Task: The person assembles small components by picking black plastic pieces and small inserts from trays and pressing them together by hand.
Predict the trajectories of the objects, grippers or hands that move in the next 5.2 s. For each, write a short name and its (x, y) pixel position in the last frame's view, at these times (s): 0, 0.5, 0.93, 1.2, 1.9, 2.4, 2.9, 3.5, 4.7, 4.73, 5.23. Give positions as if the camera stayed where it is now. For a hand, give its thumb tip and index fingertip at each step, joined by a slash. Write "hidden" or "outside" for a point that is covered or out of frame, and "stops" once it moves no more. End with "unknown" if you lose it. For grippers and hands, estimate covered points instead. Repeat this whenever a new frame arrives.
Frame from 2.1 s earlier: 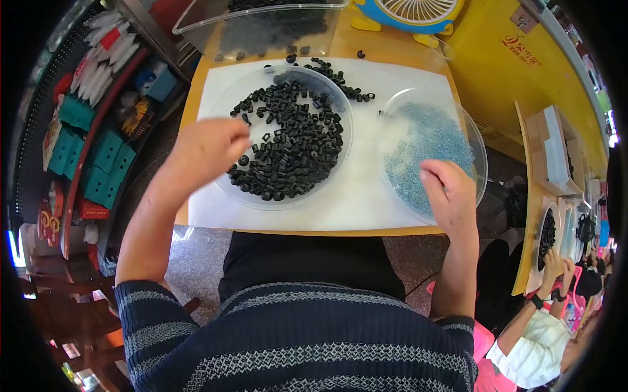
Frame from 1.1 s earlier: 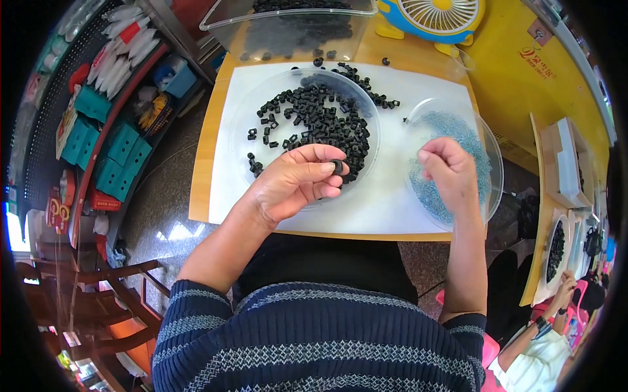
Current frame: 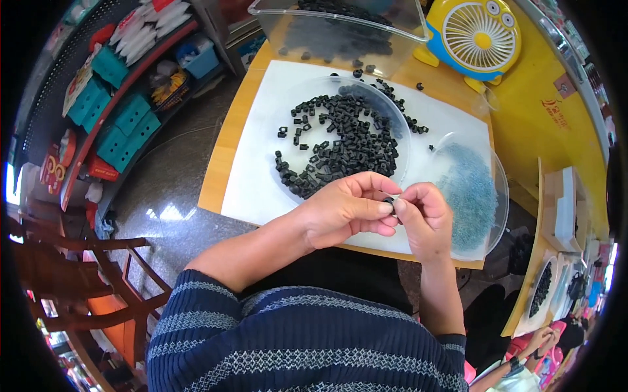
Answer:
black plastic cap: (390, 205) (380, 195) (305, 157) (286, 158) (301, 156) (348, 174) (350, 180) stops
small black plastic insert: hidden hidden hidden hidden (361, 136) (360, 174) (355, 172) (354, 170) (353, 176) stops
left hand: (392, 202)/(399, 193) (377, 189)/(386, 181) (302, 152)/(302, 144) (279, 152)/(280, 146) (297, 149)/(306, 141) (342, 167)/(350, 160) (346, 172)/(348, 166) (347, 173)/(347, 166) (349, 181)/(351, 161) stops
right hand: (398, 201)/(401, 198) (393, 195)/(394, 188) (396, 180)/(395, 175) (347, 160)/(343, 154) (367, 142)/(364, 134) (373, 172)/(366, 165) (367, 172)/(362, 164) (365, 168)/(361, 163) (366, 175)/(360, 169) stops

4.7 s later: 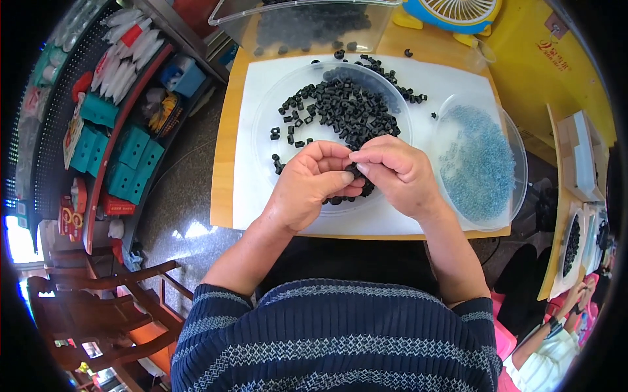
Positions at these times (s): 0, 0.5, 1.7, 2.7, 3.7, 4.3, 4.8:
black plastic cap: (352, 171) (354, 174) (352, 167) hidden (303, 139) (320, 147) (338, 152)
left hand: (352, 170)/(351, 149) (352, 167)/(350, 149) (348, 160)/(342, 140) (347, 147)/(344, 136) (295, 136)/(301, 123) (317, 147)/(319, 133) (336, 150)/(342, 139)
right hand: (368, 162)/(360, 157) (365, 163)/(358, 155) (353, 178)/(350, 141) (357, 162)/(350, 148) (358, 154)/(353, 148) (364, 147)/(357, 134) (368, 142)/(356, 131)

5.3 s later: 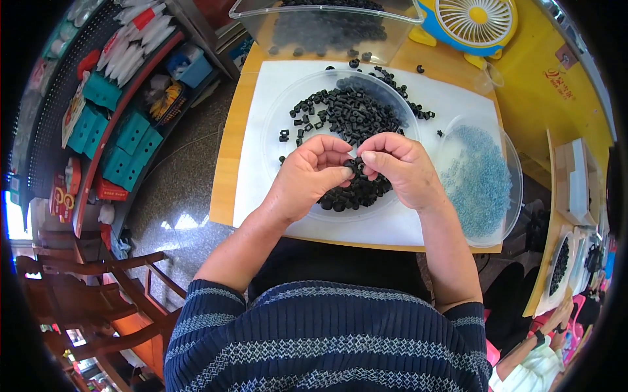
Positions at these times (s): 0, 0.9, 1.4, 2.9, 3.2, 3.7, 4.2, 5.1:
black plastic cap: (350, 167) (352, 169) (349, 171) (355, 183) (356, 176) (351, 200) (355, 182) (360, 193)
left hand: (351, 168)/(351, 147) (350, 168)/(350, 148) (348, 167)/(347, 146) (351, 177)/(359, 188) (355, 171)/(363, 181) (379, 215)/(370, 171) (354, 185)/(359, 179) (375, 206)/(372, 173)
right hand: (369, 151)/(363, 151) (362, 155)/(359, 156) (356, 157)/(358, 155) (349, 188)/(356, 170) (354, 182)/(368, 172) (342, 201)/(372, 196) (343, 190)/(365, 171) (354, 196)/(377, 188)

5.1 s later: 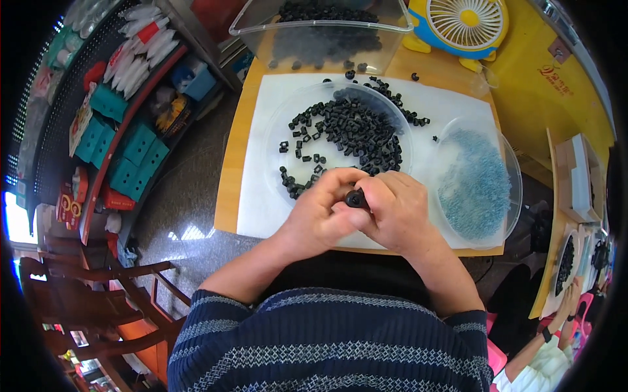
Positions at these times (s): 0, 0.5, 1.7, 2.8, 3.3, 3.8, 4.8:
black plastic cap: (355, 199) (349, 182) hidden hidden hidden hidden hidden
black plastic cap: hidden hidden hidden hidden hidden (313, 154) (318, 139)
left hand: (369, 211)/(367, 180) (340, 175)/(350, 169) (318, 21)/(319, 16) (307, 150)/(313, 141) (314, 174)/(325, 162) (312, 163)/(316, 152) (312, 129)/(325, 127)
right hand: (350, 202)/(371, 194) (368, 190)/(367, 168) (385, 173)/(377, 165) (392, 170)/(384, 162) unknown

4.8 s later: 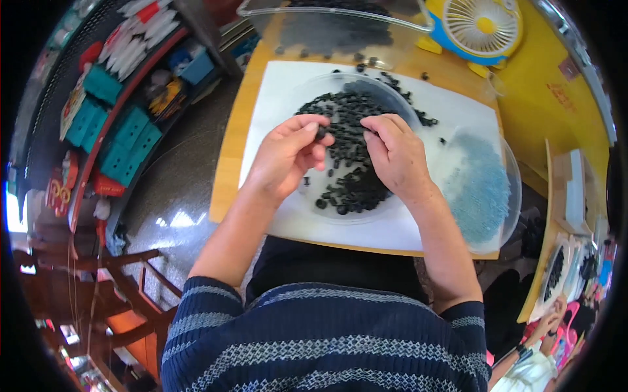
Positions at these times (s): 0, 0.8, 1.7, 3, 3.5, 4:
black plastic cap: (321, 132) (315, 138) (320, 145) (335, 159) (320, 141) (320, 140)
left hand: (315, 121)/(328, 120) (311, 128)/(320, 126) (317, 136)/(326, 133) (335, 160)/(340, 143) (322, 139)/(323, 133) (318, 140)/(319, 129)
right hand: (374, 133)/(370, 124) (456, 163)/(456, 164) (449, 169)/(446, 159) (349, 167)/(348, 161) (385, 159)/(380, 149) (339, 168)/(339, 162)

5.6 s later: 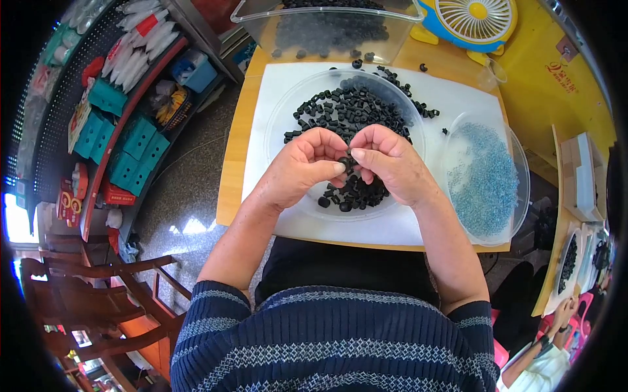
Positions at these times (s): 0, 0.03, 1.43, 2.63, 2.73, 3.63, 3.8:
black plastic cap: (345, 164) (346, 164) (351, 157) (349, 160) (349, 160) (350, 180) (351, 176)
left hand: (345, 162)/(347, 147) (345, 162)/(347, 147) (344, 146)/(353, 152) (349, 160)/(358, 167) (350, 160)/(358, 166) (377, 201)/(359, 167) (374, 185)/(361, 159)
right hand: (358, 148)/(356, 149) (358, 148)/(356, 148) (345, 166)/(344, 135) (347, 168)/(361, 159) (348, 167)/(360, 158) (346, 188)/(358, 176) (346, 185)/(354, 171)

